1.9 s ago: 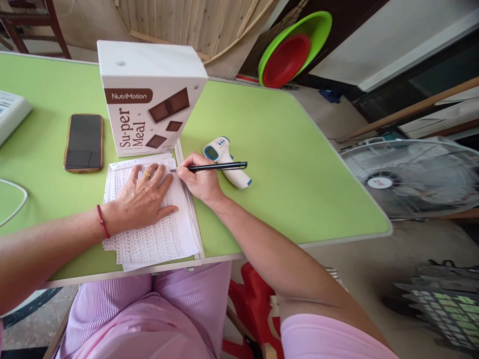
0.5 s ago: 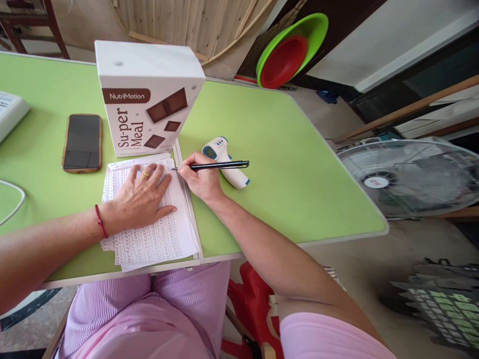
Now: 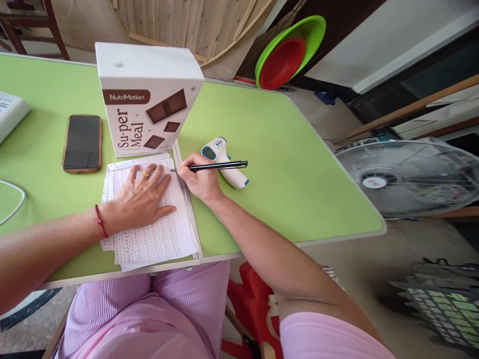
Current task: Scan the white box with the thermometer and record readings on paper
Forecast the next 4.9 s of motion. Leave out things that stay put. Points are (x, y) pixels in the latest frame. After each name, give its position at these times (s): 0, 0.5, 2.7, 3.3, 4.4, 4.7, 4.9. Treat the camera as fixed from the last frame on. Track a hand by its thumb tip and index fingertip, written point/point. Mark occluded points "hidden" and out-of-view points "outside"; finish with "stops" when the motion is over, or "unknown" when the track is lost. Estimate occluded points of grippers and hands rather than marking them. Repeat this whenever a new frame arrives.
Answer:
white Super Meal box: (146, 102) (146, 102) (143, 103) (141, 67) (158, 104) stops
black pen: (211, 167) (214, 164) (192, 180) stops
white and blue infrared thermometer: (225, 162) (225, 162) (209, 155) (237, 132) (185, 169) stops
left hand: (173, 205)/(167, 178) (173, 205)/(167, 179) (137, 145)/(119, 111) (140, 130)/(125, 112) (146, 140)/(138, 131) stops
right hand: (179, 165)/(184, 171) (180, 166)/(185, 170) (201, 159)/(193, 146) (218, 139)/(213, 142) (174, 175)/(172, 180) stops

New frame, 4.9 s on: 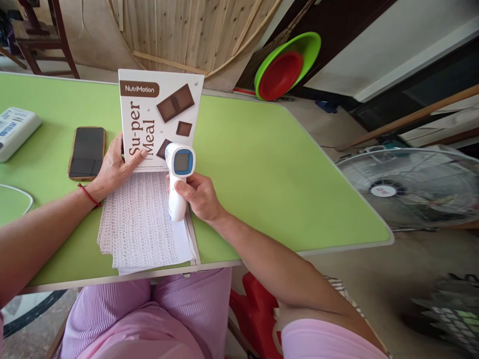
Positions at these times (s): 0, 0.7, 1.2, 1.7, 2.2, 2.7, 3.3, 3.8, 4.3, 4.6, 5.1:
white Super Meal box: (159, 118) (156, 117) (154, 111) (147, 113) stops
black pen: (191, 188) (191, 188) (191, 188) (191, 188) (191, 188) (194, 173) (207, 170) stops
white and blue infrared thermometer: (179, 177) (181, 176) (185, 172) (210, 157) (211, 165) stops
left hand: (147, 150)/(140, 139) (147, 150)/(140, 141) (145, 149)/(127, 117) (137, 153)/(112, 114) (162, 180)/(162, 174) (166, 208)/(162, 183) stops
right hand: (172, 183)/(170, 187) (173, 182)/(168, 188) (176, 180)/(172, 181) (203, 167)/(208, 166) (186, 176)/(187, 171) (184, 169)/(188, 156) (175, 175)/(176, 176) stops

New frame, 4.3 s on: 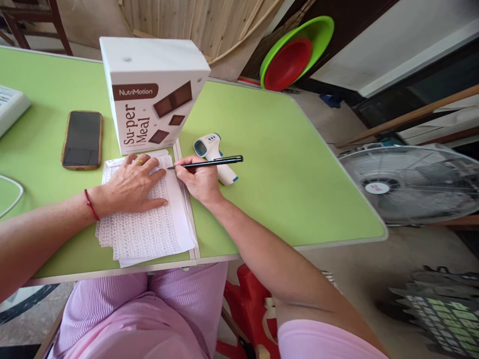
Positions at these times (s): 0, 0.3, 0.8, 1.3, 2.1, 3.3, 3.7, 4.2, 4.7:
black pen: (207, 163) (209, 162) (209, 162) (208, 162) (213, 161) (211, 161) (217, 165) (179, 183) (178, 183)
left hand: (165, 202)/(161, 175) (165, 201)/(161, 176) (164, 201)/(163, 176) (164, 201)/(164, 176) (164, 200)/(163, 176) (164, 200)/(163, 176) (164, 200)/(162, 177) (137, 138)/(109, 98) (137, 141)/(102, 92)
right hand: (174, 167)/(174, 168) (176, 166)/(175, 167) (177, 166)/(176, 168) (176, 166)/(175, 167) (179, 165)/(179, 166) (179, 165)/(179, 167) (186, 159)/(182, 159) (186, 165)/(168, 159) (204, 163)/(214, 157)

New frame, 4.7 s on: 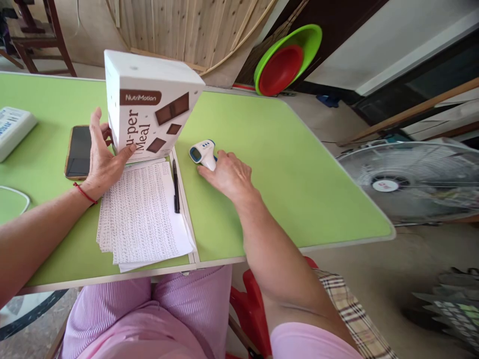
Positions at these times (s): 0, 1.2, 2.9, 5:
white Super Meal box: (151, 109) hidden (157, 117) (117, 68)
black pen: (176, 187) (176, 187) (176, 187) (230, 166)
white and blue infrared thermometer: (207, 157) (179, 171) (207, 151) (207, 162)
right hand: (201, 169)/(211, 163) (174, 178)/(174, 181) (201, 162)/(206, 157) (214, 150)/(210, 136)

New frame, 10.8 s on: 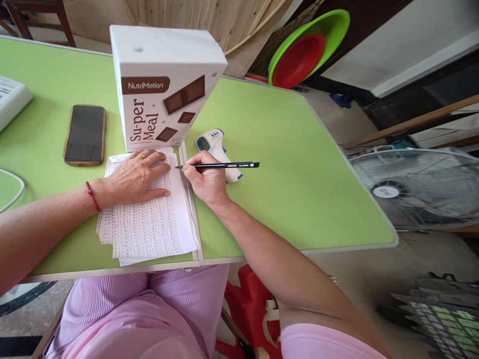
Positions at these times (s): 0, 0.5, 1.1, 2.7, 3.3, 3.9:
white Super Meal box: (163, 91) (163, 91) (163, 91) (162, 102) (165, 98) (167, 104)
black pen: (219, 166) (217, 166) (218, 165) (183, 188) stops
white and blue infrared thermometer: (219, 154) (219, 154) (219, 154) (229, 133) (189, 166) (180, 176)
left hand: (169, 192)/(167, 170) (169, 192)/(168, 170) (168, 192)/(167, 170) (145, 134)/(135, 109) (155, 142)/(144, 119) (153, 153)/(144, 121)
right hand: (186, 165)/(188, 170) (184, 165)/(187, 170) (184, 166)/(188, 170) (215, 138)/(215, 133) (178, 171)/(176, 171) (165, 185)/(171, 184)

